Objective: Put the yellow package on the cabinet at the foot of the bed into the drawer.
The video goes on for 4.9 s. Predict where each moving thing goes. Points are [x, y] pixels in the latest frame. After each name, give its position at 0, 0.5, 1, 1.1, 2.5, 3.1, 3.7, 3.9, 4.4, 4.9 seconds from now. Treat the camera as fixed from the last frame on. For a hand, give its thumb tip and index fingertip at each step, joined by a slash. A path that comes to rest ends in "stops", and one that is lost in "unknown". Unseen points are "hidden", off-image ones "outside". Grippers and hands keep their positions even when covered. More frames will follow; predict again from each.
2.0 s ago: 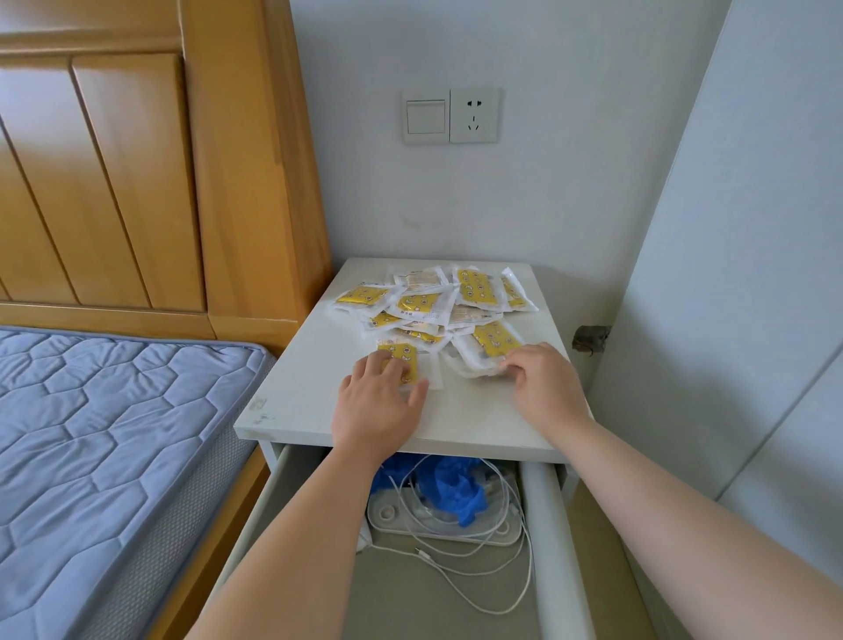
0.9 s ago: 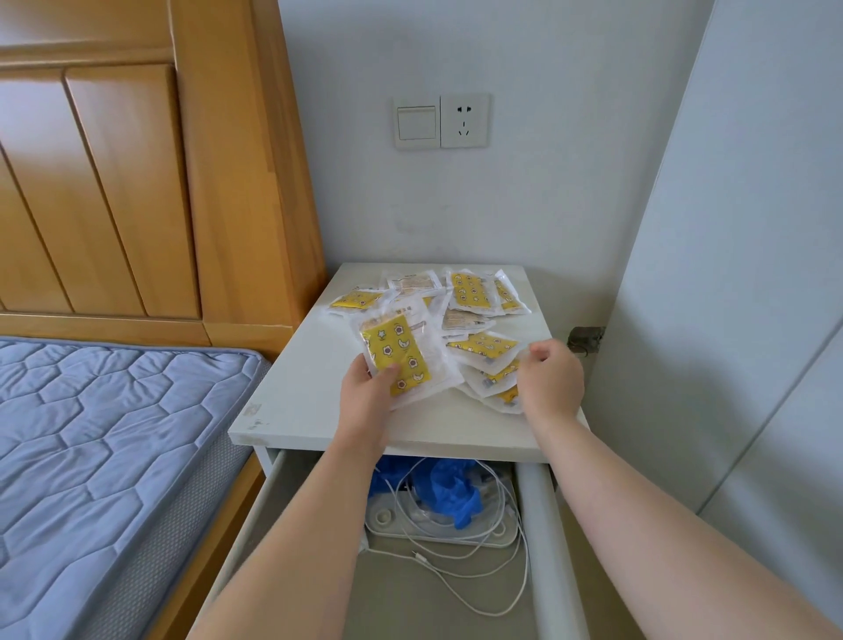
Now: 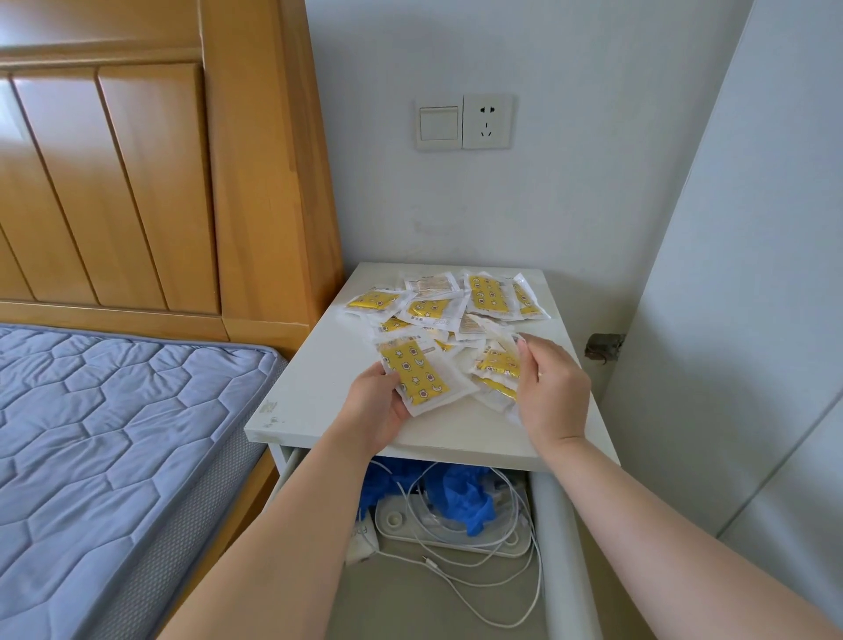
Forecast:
bunch of yellow packets in clear wrappers: [416, 372] [432, 368] [444, 375] [441, 372] [394, 588] [373, 595] [377, 609] [374, 613] outside outside
bunch of yellow packets in clear wrappers: [498, 369] [512, 366] [501, 370] [504, 373] [506, 580] outside outside outside outside outside
left hand: [398, 374]/[411, 356] [413, 353]/[416, 356] [409, 366]/[401, 346] [403, 363]/[393, 343] [344, 570]/[362, 560] [335, 581]/[327, 533] [345, 587]/[343, 544] [342, 590]/[340, 550] [353, 625]/[368, 604] outside
right hand: [527, 342]/[517, 341] [462, 391]/[442, 381] [515, 352]/[514, 365] [496, 364]/[521, 373] [497, 576]/[499, 564] outside outside outside [432, 633]/[432, 622] outside

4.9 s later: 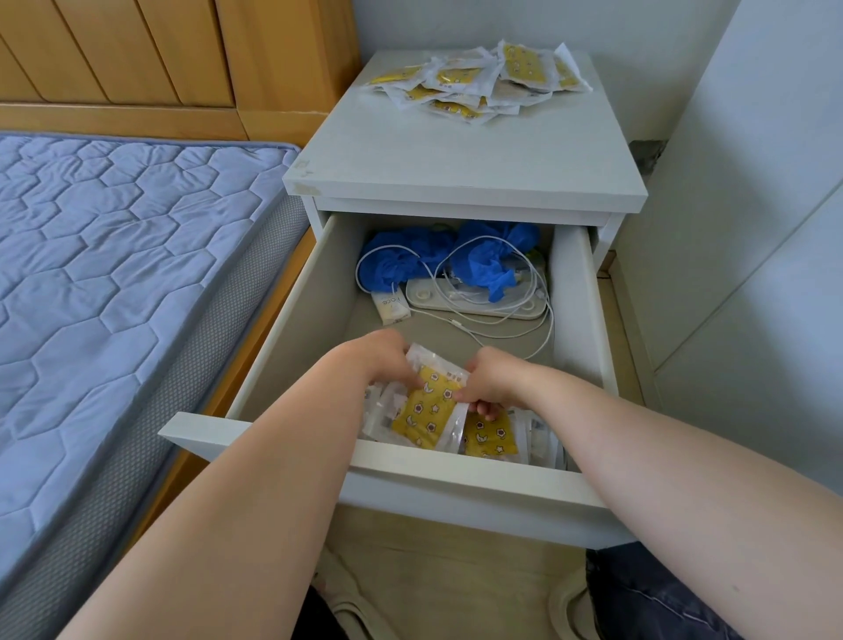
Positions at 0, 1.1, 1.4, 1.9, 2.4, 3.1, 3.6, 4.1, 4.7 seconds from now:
bunch of yellow packets in clear wrappers: [428, 405] [416, 428] [416, 428] [422, 429] [429, 427] [439, 426] [448, 411] [451, 365] [418, 354]
bunch of yellow packets in clear wrappers: [491, 434] [484, 412] [485, 426] [493, 438] [495, 438] [504, 435] [510, 420] [502, 401] [473, 356]
left hand: [425, 383]/[414, 362] [400, 425]/[428, 386] [432, 436]/[428, 391] [434, 435]/[426, 381] [437, 431]/[427, 392] [425, 439]/[440, 376] [437, 401]/[441, 363] [444, 414]/[451, 372] [419, 390]/[428, 343]
right hand: [453, 397]/[465, 400] [476, 419]/[473, 373] [473, 438]/[474, 394] [481, 463]/[511, 431] [467, 435]/[493, 409] [481, 451]/[481, 390] [465, 414]/[475, 372] [500, 399]/[506, 391] [497, 348]/[495, 346]

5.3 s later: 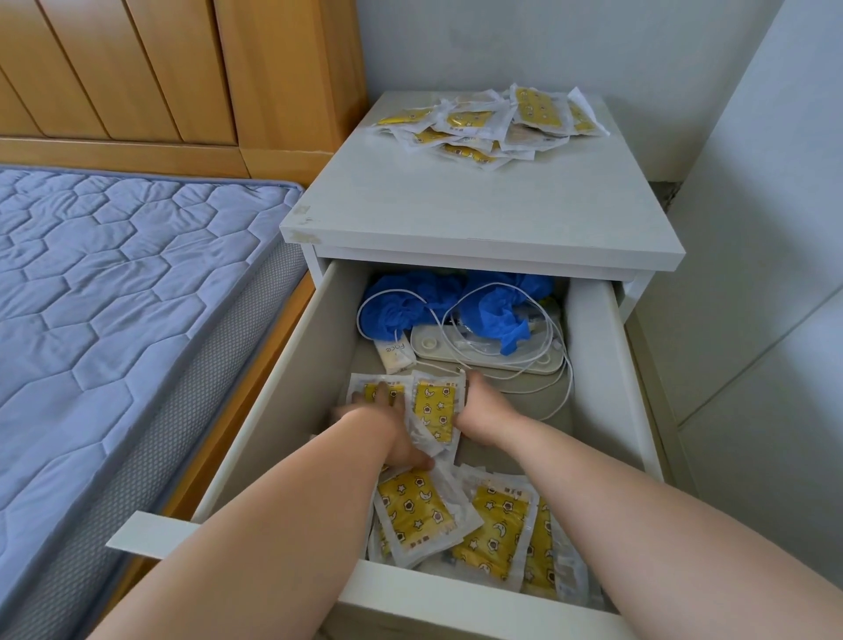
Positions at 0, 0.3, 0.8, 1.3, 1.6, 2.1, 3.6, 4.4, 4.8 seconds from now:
bunch of yellow packets in clear wrappers: [408, 406] [409, 411] [427, 403] [454, 378] [460, 365] [464, 356] [395, 415] [382, 409] [383, 409]
bunch of yellow packets in clear wrappers: [436, 410] [438, 412] [427, 400] [455, 373] [466, 357] [479, 344] [395, 415] [382, 409] [383, 409]
left hand: [430, 461]/[400, 386] [366, 431]/[389, 385] [394, 420]/[399, 405] [419, 371]/[413, 394] [426, 389]/[429, 370] [412, 355]/[417, 354] [370, 425]/[387, 376] [372, 434]/[407, 383] [382, 446]/[404, 381]
right hand: [451, 413]/[460, 376] [470, 410]/[456, 380] [432, 395]/[452, 401] [461, 385]/[464, 381] [468, 373]/[471, 367] [488, 365]/[486, 352] [414, 406]/[447, 408] [412, 480]/[422, 454] [404, 510]/[409, 454]

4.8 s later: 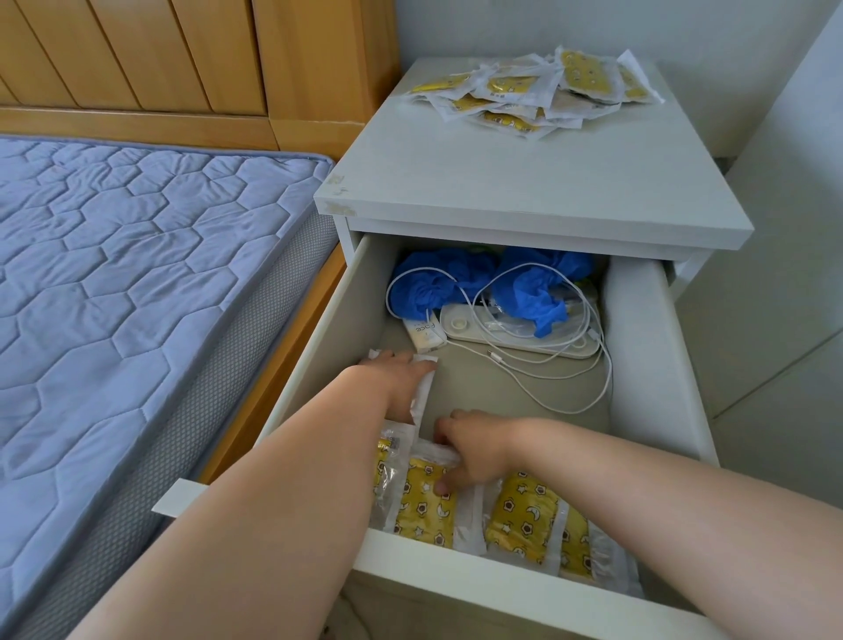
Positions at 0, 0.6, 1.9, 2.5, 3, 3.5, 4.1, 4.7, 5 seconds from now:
bunch of yellow packets in clear wrappers: [441, 84] [441, 84] [441, 84] [444, 80] [453, 113] [476, 154] [468, 176] [490, 189] [509, 198]
bunch of yellow packets in clear wrappers: [514, 84] [514, 84] [514, 84] [510, 86] [553, 99] [597, 157] [597, 167] [580, 177] [588, 179]
left hand: [411, 424]/[433, 361] [439, 368]/[446, 346] [477, 147]/[438, 86] [453, 113]/[453, 70] [430, 130]/[455, 120] [442, 168]/[451, 174] [462, 181]/[428, 138] [505, 169]/[455, 148] [527, 170]/[468, 163]
right hand: [434, 488]/[437, 434] [480, 398]/[486, 389] [523, 115]/[541, 79] [529, 111]/[518, 96] [600, 104]/[586, 114] [677, 159]/[646, 168] [655, 160]/[669, 154] [555, 161]/[601, 156] [583, 150]/[603, 151]

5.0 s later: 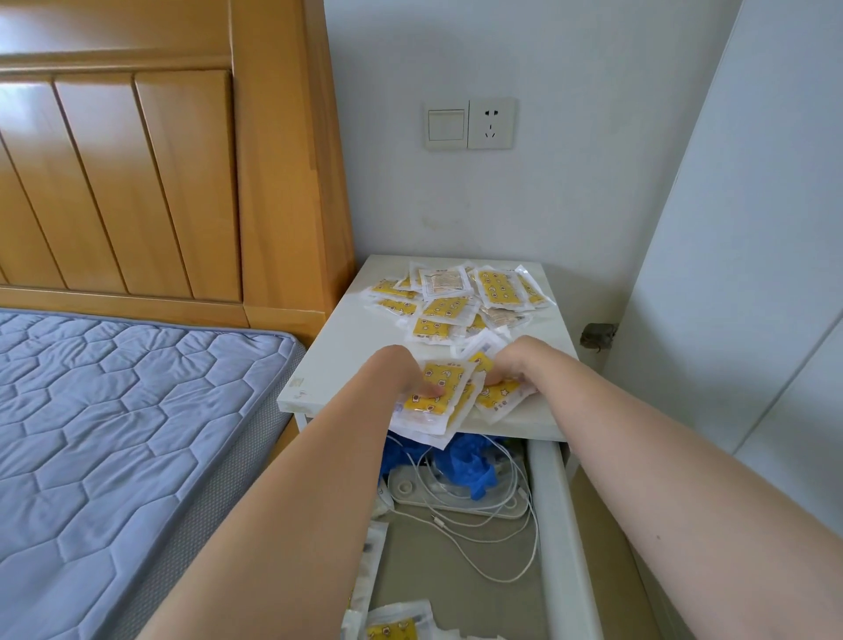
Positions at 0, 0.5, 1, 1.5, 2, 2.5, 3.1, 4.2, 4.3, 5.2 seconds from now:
bunch of yellow packets in clear wrappers: [436, 392] [440, 389] [429, 470] [350, 498] [356, 493] [363, 498] [414, 550] [486, 578] [487, 579] [485, 568]
bunch of yellow packets in clear wrappers: [493, 380] [521, 370] [495, 464] [432, 546] [407, 589] [401, 573] hidden [407, 563] stops
left hand: [445, 380]/[403, 366] [447, 379]/[413, 371] [440, 472]/[423, 454] [356, 497]/[335, 490] [357, 494]/[339, 484] [365, 499]/[343, 484] [416, 569]/[410, 546] outside/[387, 639] outside/[387, 637] outside
right hand: [485, 364]/[502, 358] [526, 373]/[530, 368] [498, 478]/[507, 467] [420, 544]/[442, 551] [415, 580]/[422, 594] outside/[422, 612] [423, 523]/[433, 513] [481, 560]/[477, 542] [486, 556]/[476, 523] outside

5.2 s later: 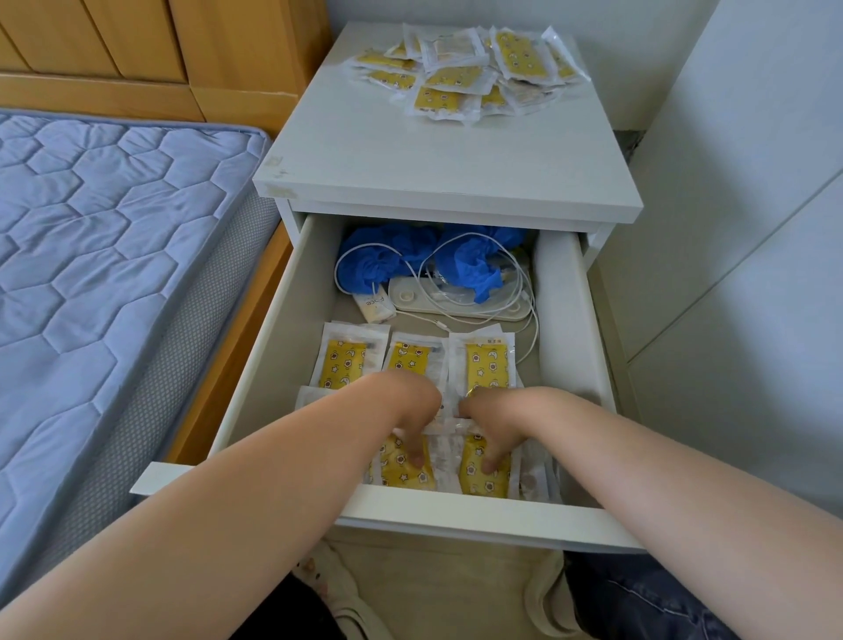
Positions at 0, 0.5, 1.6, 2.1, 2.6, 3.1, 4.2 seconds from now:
small bunch of yellow packets in clear wrappers: [440, 102] [440, 102] [440, 102] [440, 102] [445, 88] [425, 114] [365, 91]
left hand: [422, 464]/[402, 431] [416, 448]/[402, 427] [432, 160]/[440, 132] [425, 143]/[408, 89] [400, 107]/[389, 71] [377, 93]/[349, 83] [370, 97]/[363, 80]
right hand: [482, 472]/[461, 416] [479, 446]/[474, 395] [520, 173]/[513, 146] [465, 124]/[495, 61] [473, 106]/[458, 110] [482, 114]/[462, 115] [451, 106]/[473, 57]

